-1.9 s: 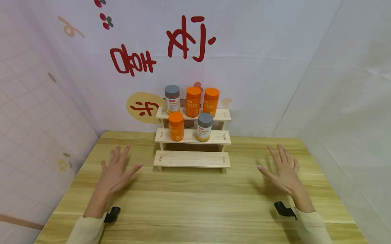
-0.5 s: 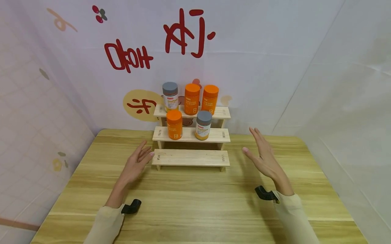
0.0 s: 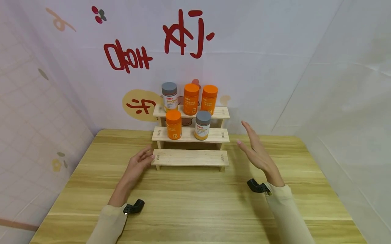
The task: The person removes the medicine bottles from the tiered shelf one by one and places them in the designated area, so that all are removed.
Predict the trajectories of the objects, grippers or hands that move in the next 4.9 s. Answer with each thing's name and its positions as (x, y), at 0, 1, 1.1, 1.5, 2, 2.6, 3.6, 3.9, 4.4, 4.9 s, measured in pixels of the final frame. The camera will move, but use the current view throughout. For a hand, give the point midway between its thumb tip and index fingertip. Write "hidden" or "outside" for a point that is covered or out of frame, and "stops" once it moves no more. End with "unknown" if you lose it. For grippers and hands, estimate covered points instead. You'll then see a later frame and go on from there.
orange medicine bottle: (209, 99) (209, 99) (209, 99) (209, 99) (209, 99) (209, 99) (211, 101) (216, 103) (226, 106) (235, 111)
right hand: (241, 131) (229, 117) (229, 115) (228, 109) (224, 102) (211, 98) (210, 98) (215, 100) (226, 104) (235, 109)

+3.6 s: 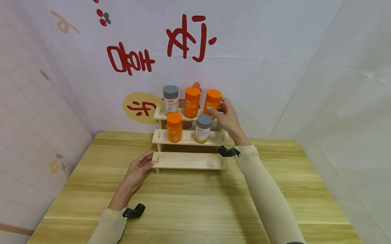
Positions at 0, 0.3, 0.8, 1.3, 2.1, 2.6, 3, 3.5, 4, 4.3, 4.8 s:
orange medicine bottle: (212, 104) (217, 106) (227, 109) (235, 115) (245, 126) (247, 132) (246, 134) (244, 140) (243, 143) stops
right hand: (211, 101) (216, 103) (227, 107) (235, 112) (246, 123) (247, 129) (246, 132) (245, 138) (244, 141) (245, 141) (249, 139)

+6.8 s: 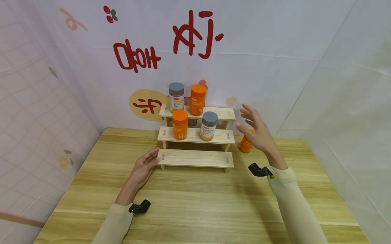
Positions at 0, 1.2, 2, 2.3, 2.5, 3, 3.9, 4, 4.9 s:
orange medicine bottle: (197, 100) (197, 100) (197, 100) (197, 100) (198, 101) (198, 101) (213, 97) (215, 97) (231, 105)
right hand: (240, 115) (218, 102) (203, 96) (200, 95) (198, 93) (194, 95) (210, 91) (212, 92) (230, 100)

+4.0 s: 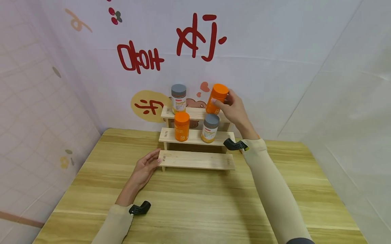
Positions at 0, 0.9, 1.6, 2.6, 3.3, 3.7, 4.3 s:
orange medicine bottle: (217, 99) (233, 107) (248, 116) (269, 129) (275, 136) (271, 140) (265, 144)
right hand: (215, 94) (232, 102) (247, 111) (270, 126) (278, 131) (274, 136) (267, 141)

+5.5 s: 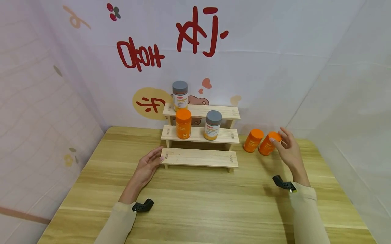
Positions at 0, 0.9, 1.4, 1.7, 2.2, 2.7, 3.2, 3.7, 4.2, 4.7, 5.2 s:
right hand: (279, 132) (266, 118) (251, 112) (245, 107) (230, 100) (216, 94) (203, 87) (190, 82) (177, 83) (176, 89) (179, 89)

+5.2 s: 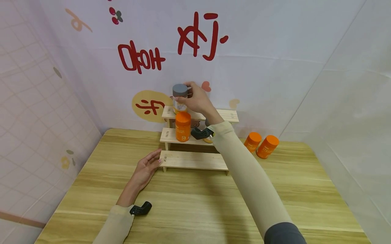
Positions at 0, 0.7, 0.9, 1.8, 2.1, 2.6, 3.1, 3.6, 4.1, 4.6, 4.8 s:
white medicine bottle with gray cap: (180, 98) (186, 94) (189, 94) (205, 92) (211, 93) (224, 100) (236, 109) (244, 117) (252, 125) (259, 133) (259, 137)
right hand: (179, 92) (186, 86) (188, 85) (205, 84) (212, 85) (228, 92) (240, 101) (248, 110) (257, 119) (264, 128) (265, 132)

